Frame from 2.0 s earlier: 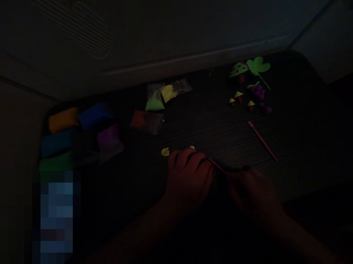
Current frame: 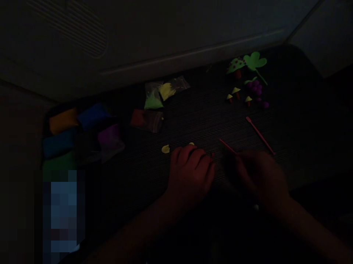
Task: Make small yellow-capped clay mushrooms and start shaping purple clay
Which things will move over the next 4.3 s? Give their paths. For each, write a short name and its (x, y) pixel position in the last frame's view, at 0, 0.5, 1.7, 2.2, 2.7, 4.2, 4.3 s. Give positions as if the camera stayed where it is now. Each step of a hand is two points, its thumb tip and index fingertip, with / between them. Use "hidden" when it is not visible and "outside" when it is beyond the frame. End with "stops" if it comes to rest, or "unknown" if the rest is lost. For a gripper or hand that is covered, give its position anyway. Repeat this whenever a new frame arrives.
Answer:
pink plastic clay knife: (234, 153) (219, 135) (226, 144) stops
red-brown clay mushroom stem: (213, 155) hidden (217, 173) (216, 176) (215, 185) (219, 184) (218, 187)
left hand: (212, 165)/(212, 160) (209, 166)/(210, 162) (212, 177)/(214, 173) (214, 184)/(213, 173) (214, 191)/(217, 186) (216, 188)/(219, 184) (210, 186)/(217, 185)
right hand: (236, 161)/(235, 158) (219, 160)/(210, 156) (224, 180)/(213, 167) (224, 182)/(213, 175) (224, 190)/(215, 184) (222, 189)/(211, 182) (224, 188)/(214, 181)

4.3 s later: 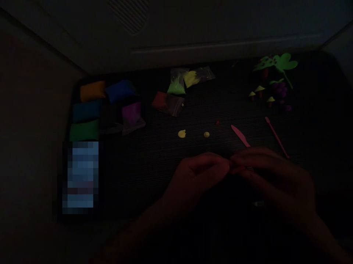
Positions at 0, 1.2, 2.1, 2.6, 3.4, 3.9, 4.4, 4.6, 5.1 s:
red-brown clay mushroom stem: (235, 170) (229, 158) (234, 167) (232, 165) (231, 165) (229, 165) (232, 165) (233, 164) (232, 161)
left hand: (228, 167)/(234, 167) (227, 160)/(227, 158) (230, 163)/(236, 167) (231, 164)/(234, 164) (229, 163)/(232, 160) (226, 160)/(234, 171) (230, 162)/(230, 165) (231, 161)/(234, 164) (228, 161)/(230, 158)
right hand: (239, 173)/(232, 163) (228, 167)/(227, 154) (228, 174)/(226, 159) (228, 172)/(226, 161) (228, 172)/(225, 161) (229, 174)/(227, 160) (232, 175)/(232, 156) (226, 174)/(230, 160) (234, 169)/(235, 162)

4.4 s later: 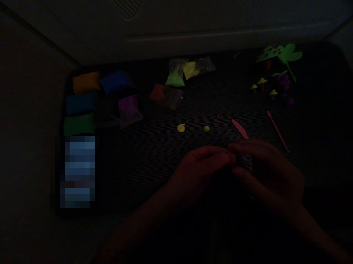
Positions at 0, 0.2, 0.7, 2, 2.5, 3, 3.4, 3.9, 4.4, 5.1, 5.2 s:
red-brown clay mushroom stem: (232, 158) (234, 158) (233, 154) (232, 155) (231, 155) (232, 155) (221, 152) (222, 151) (235, 152) hidden hidden
yellow clay mushroom cap: (207, 128) (207, 128) (207, 128) (207, 128) (207, 128) (207, 128) (207, 128) (212, 126) (232, 148) hidden hidden
left hand: (230, 155)/(231, 158) (231, 154)/(235, 157) (229, 154)/(230, 151) (228, 157)/(230, 152) (226, 155)/(228, 150) (227, 160)/(229, 154) (207, 136)/(210, 128) (207, 131)/(209, 128) (218, 142)/(218, 133) unknown
right hand: (232, 169)/(232, 149) (226, 168)/(230, 153) (234, 162)/(236, 155) (232, 163)/(231, 152) (232, 165)/(232, 154) (231, 161)/(229, 155) (227, 158)/(225, 154) (227, 156)/(223, 150) (239, 160)/(236, 153) unknown

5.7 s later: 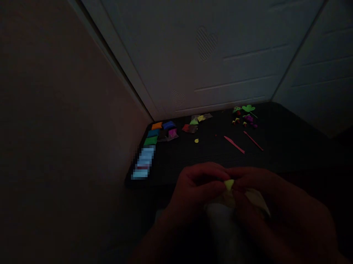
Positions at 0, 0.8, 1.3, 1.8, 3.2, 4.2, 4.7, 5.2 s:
yellow clay mushroom cap: (229, 184) (229, 182) (230, 184) (232, 183) (226, 174) (221, 171) (223, 175) (221, 171)
left hand: (225, 188)/(227, 180) (226, 185)/(225, 178) (227, 187)/(226, 180) (228, 186)/(230, 181) (223, 180)/(226, 171) (218, 174)/(216, 168) (220, 178)/(221, 172) (218, 174)/(217, 169)
right hand: (237, 194)/(229, 185) (235, 193)/(228, 184) (238, 192)/(232, 186) (239, 193)/(235, 182) (231, 179)/(227, 174) (230, 182)/(229, 171) (231, 181)/(228, 174) (232, 181)/(231, 171)

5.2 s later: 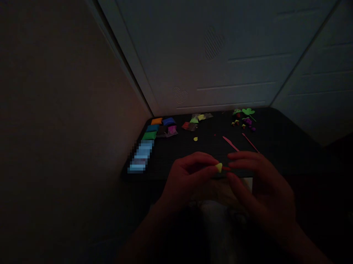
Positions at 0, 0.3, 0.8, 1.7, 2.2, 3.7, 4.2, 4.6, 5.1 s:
red-brown clay mushroom stem: (225, 169) (226, 169) (228, 170) (230, 172) hidden (229, 168) (225, 138) (224, 129) (220, 129)
yellow clay mushroom cap: (220, 167) (220, 168) (221, 168) (223, 171) (224, 172) (223, 166) (228, 127) (224, 127) (221, 128)
left hand: (216, 170)/(216, 165) (217, 170)/(217, 166) (218, 171)/(219, 165) (221, 174)/(221, 168) (222, 175)/(223, 169) (220, 169)/(220, 164) (229, 126)/(228, 126) (224, 126)/(225, 128) (220, 127)/(222, 129)
right hand: (230, 177)/(230, 168) (230, 175)/(230, 167) (237, 171)/(233, 168) (231, 173)/(227, 173) (232, 176)/(228, 177) (229, 173)/(229, 161) (222, 160)/(218, 157) (224, 154)/(219, 153) (224, 155)/(219, 150)

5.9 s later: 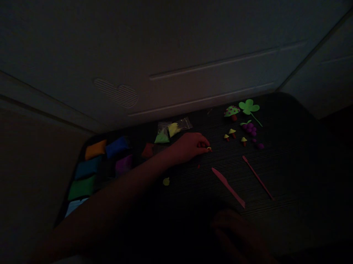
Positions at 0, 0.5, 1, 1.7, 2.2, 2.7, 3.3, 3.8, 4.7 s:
red-brown clay mushroom stem: (210, 150) (215, 176) hidden hidden hidden hidden hidden hidden (216, 187)
yellow clay mushroom cap: (209, 149) (214, 172) (211, 176) (213, 182) (213, 186) (212, 188) (213, 188) (213, 187) (211, 183)
left hand: (209, 150)/(210, 149) (212, 178)/(217, 172) (206, 183)/(213, 176) (208, 186)/(217, 179) (208, 187)/(215, 184) (208, 188)/(213, 188) (209, 189)/(213, 188) (209, 188)/(214, 183) (209, 182)/(211, 180)
right hand: (220, 231)/(212, 229) (229, 212)/(222, 205) (208, 183)/(212, 167) (214, 184)/(214, 167) (213, 187)/(213, 169) (212, 190)/(211, 170) (213, 188)/(211, 169) (214, 187)/(211, 169) (220, 185)/(217, 181)

